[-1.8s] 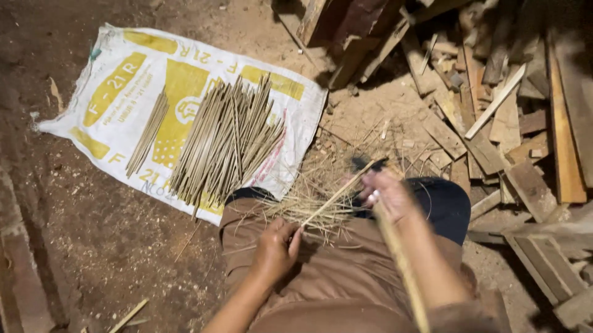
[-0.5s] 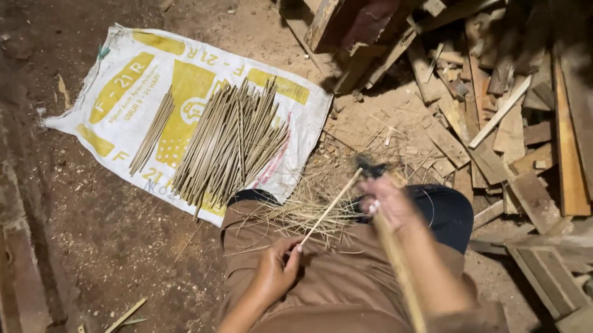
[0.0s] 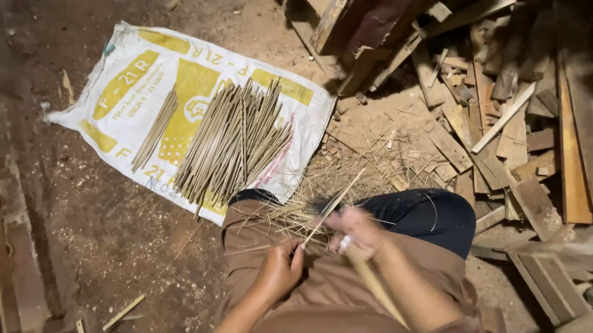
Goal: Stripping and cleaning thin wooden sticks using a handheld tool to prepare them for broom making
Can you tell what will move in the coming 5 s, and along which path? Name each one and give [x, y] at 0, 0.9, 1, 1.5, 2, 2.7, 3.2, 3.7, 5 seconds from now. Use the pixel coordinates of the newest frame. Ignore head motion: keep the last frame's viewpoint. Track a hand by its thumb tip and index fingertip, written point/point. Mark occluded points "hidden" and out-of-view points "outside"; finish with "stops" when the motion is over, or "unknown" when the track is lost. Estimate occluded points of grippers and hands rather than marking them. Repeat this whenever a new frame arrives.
knife with long wooden handle and black-wrapped blade: [362, 267] [387, 238] [360, 267] [350, 265] [371, 255] [373, 245] [351, 264] [372, 242] [331, 255]
thin wooden stick: [329, 211] [330, 214] [332, 211] [330, 209] [326, 214] [307, 221] [302, 231] [284, 243] [300, 204]
left hand: [301, 247]/[309, 246] [306, 242]/[315, 234] [305, 244]/[319, 233] [301, 242]/[317, 234] [297, 247]/[311, 246] [288, 233]/[295, 229] [307, 233]/[309, 233] [301, 233]/[301, 232] [282, 233]/[283, 231]
right hand: [327, 219]/[329, 218] [364, 180]/[354, 173] [325, 223]/[328, 218] [319, 230]/[315, 226] [340, 204]/[349, 185] [345, 193]/[341, 186] [316, 227]/[318, 222] [345, 185]/[345, 181] [291, 218]/[296, 215]

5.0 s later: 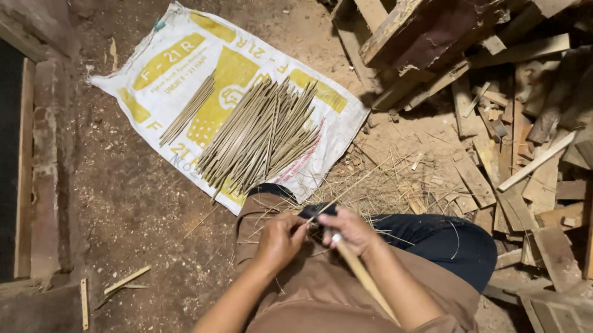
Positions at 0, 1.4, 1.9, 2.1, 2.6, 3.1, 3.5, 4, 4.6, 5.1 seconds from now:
knife with long wooden handle and black-wrapped blade: [352, 261] [277, 146] [250, 125] [242, 130] [269, 109] [350, 170] [389, 255] [417, 299] [407, 262] [394, 258]
thin wooden stick: [329, 205] [215, 148] [185, 111] [191, 109] hidden hidden hidden hidden hidden hidden
bunch of thin wood shavings: [315, 209] [315, 209] [315, 209] [315, 209] [315, 209] [315, 209] [315, 209] [315, 209] [430, 172] [396, 182]
left hand: [307, 230]/[307, 228] [192, 181]/[193, 176] [175, 140]/[175, 142] [174, 136]/[175, 137] [182, 129]/[176, 130] [256, 159]/[258, 159] [264, 169]/[251, 165] [296, 167]/[280, 170] [419, 183]/[421, 153] [270, 168]/[269, 168]
right hand: [318, 218]/[323, 215] [246, 119]/[245, 118] [224, 93]/[226, 93] [215, 98]/[219, 97] [246, 89]/[247, 87] [335, 145]/[330, 141] [376, 212]/[368, 202] [412, 263]/[397, 262] [399, 226]/[400, 229] [385, 225]/[401, 233]

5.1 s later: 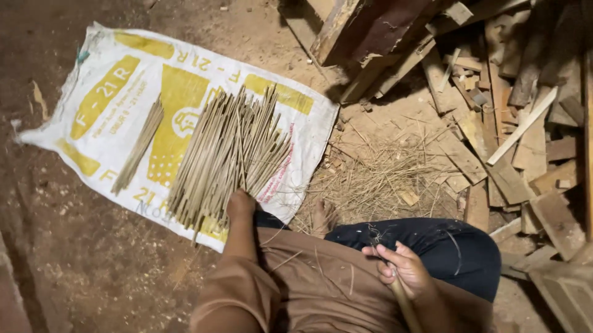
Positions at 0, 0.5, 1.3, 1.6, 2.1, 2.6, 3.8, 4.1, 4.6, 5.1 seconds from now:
knife with long wooden handle and black-wrapped blade: [396, 285] [397, 294] [404, 320] [403, 332] [479, 316] [470, 315] [474, 302] [399, 325] [383, 329] [367, 322]
thin wooden stick: hidden hidden [348, 267] [380, 257] [379, 272] [379, 265] [375, 249] [367, 245] [362, 242] [361, 249]
left hand: [245, 198]/[245, 197] [235, 190]/[231, 188] [285, 310]/[291, 312] [328, 298]/[324, 296] [317, 315]/[321, 309] [325, 307]/[331, 306] [318, 301]/[324, 302] [324, 290]/[328, 289] [322, 284]/[325, 286] [321, 287]/[320, 290]
right hand: [379, 249]/[397, 254] [377, 255]/[394, 259] [377, 254]/[382, 252] [375, 267]/[377, 257] [479, 226]/[470, 210] [447, 225]/[440, 220] [473, 208]/[463, 199] [359, 263]/[355, 253] [343, 279]/[340, 273] [332, 280]/[332, 275]

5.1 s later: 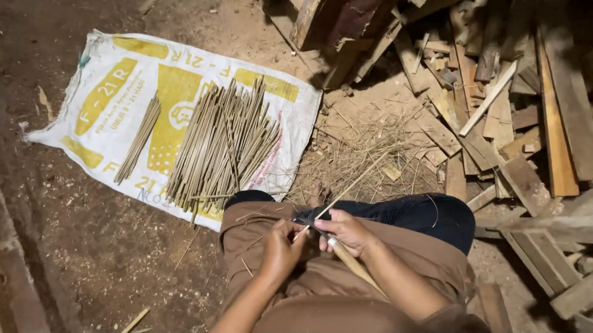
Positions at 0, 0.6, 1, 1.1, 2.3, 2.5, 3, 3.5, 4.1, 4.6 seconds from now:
knife with long wooden handle and black-wrapped blade: [347, 258] [352, 254] [422, 228] [355, 251] [376, 246] [398, 241] [377, 244] [394, 240] [356, 242] [370, 253]
thin wooden stick: [339, 196] [334, 197] [342, 192] [346, 188] [328, 198] [324, 202] [302, 231] [291, 227] [275, 222] [334, 198]
left hand: [305, 230]/[304, 233] [303, 231]/[299, 237] [298, 235]/[296, 236] [307, 222]/[301, 227] [288, 227]/[284, 224] [282, 238]/[275, 227] [304, 234]/[303, 234] [255, 199]/[267, 209] [281, 216]/[288, 213] [300, 227]/[297, 225]
right hand: [315, 225]/[315, 223] [322, 217]/[327, 206] [391, 166]/[398, 163] [321, 214]/[321, 212] [342, 196]/[341, 192] [371, 183]/[374, 180] [338, 184]/[345, 180] [374, 182]/[364, 175] [332, 196]/[328, 197] [341, 198]/[350, 200]

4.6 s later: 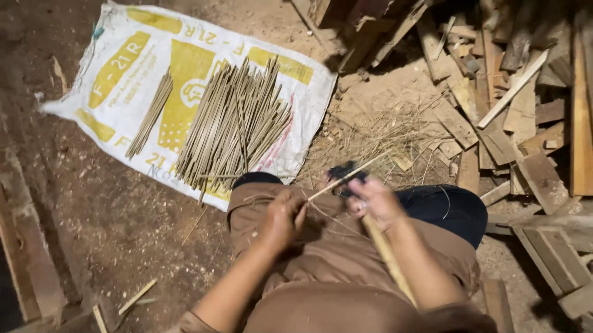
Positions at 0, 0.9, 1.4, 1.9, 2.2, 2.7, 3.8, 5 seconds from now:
knife with long wooden handle and black-wrapped blade: [377, 236] [406, 228] [418, 221] [408, 221] [401, 226] [407, 223] [370, 232] [352, 237]
thin wooden stick: [343, 179] [342, 188] [341, 188] [340, 184] [339, 185] [335, 190] [308, 208] [277, 230]
left hand: [307, 207]/[304, 205] [309, 221]/[309, 219] [307, 219]/[306, 224] [305, 223]/[310, 218] [306, 226]/[311, 226] [305, 224]/[311, 226] [301, 219]/[305, 212] [305, 213]/[301, 212]
right hand: [350, 180]/[359, 182] [378, 158]/[383, 157] [397, 145]/[409, 144] [383, 154]/[382, 149] [369, 154]/[374, 154] [376, 148]/[377, 146] [334, 180]/[339, 178] [320, 200]/[323, 191]

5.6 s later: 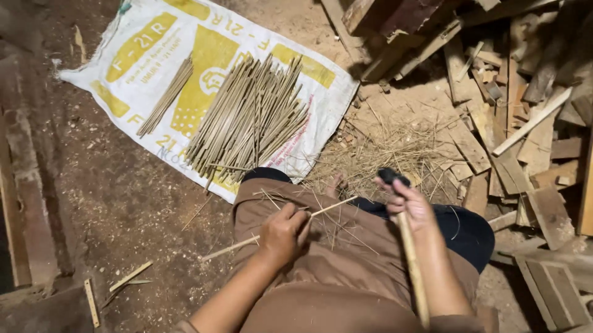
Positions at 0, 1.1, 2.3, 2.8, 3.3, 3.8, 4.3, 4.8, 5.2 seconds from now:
knife with long wooden handle and black-wrapped blade: [408, 240] [403, 246] [455, 234] [391, 246] [376, 240] [419, 233] [373, 240] [419, 230] [354, 241]
thin wooden stick: [283, 228] [366, 187] [355, 195] [350, 193] [343, 187] [336, 195] [337, 189] [313, 194] [321, 189]
left hand: [311, 222]/[307, 222] [307, 228]/[310, 225] [300, 236]/[306, 234] [309, 228]/[312, 224] [307, 217]/[308, 215] [285, 230]/[284, 227] [294, 220]/[291, 219] [268, 226]/[265, 225] [295, 212]/[293, 211]
right hand: [391, 181]/[388, 179] [375, 184]/[374, 176] [455, 150]/[455, 148] [362, 191]/[362, 189] [342, 181]/[338, 175] [399, 162]/[400, 162] [343, 194]/[340, 189] [405, 166]/[403, 166] [317, 196]/[316, 192]

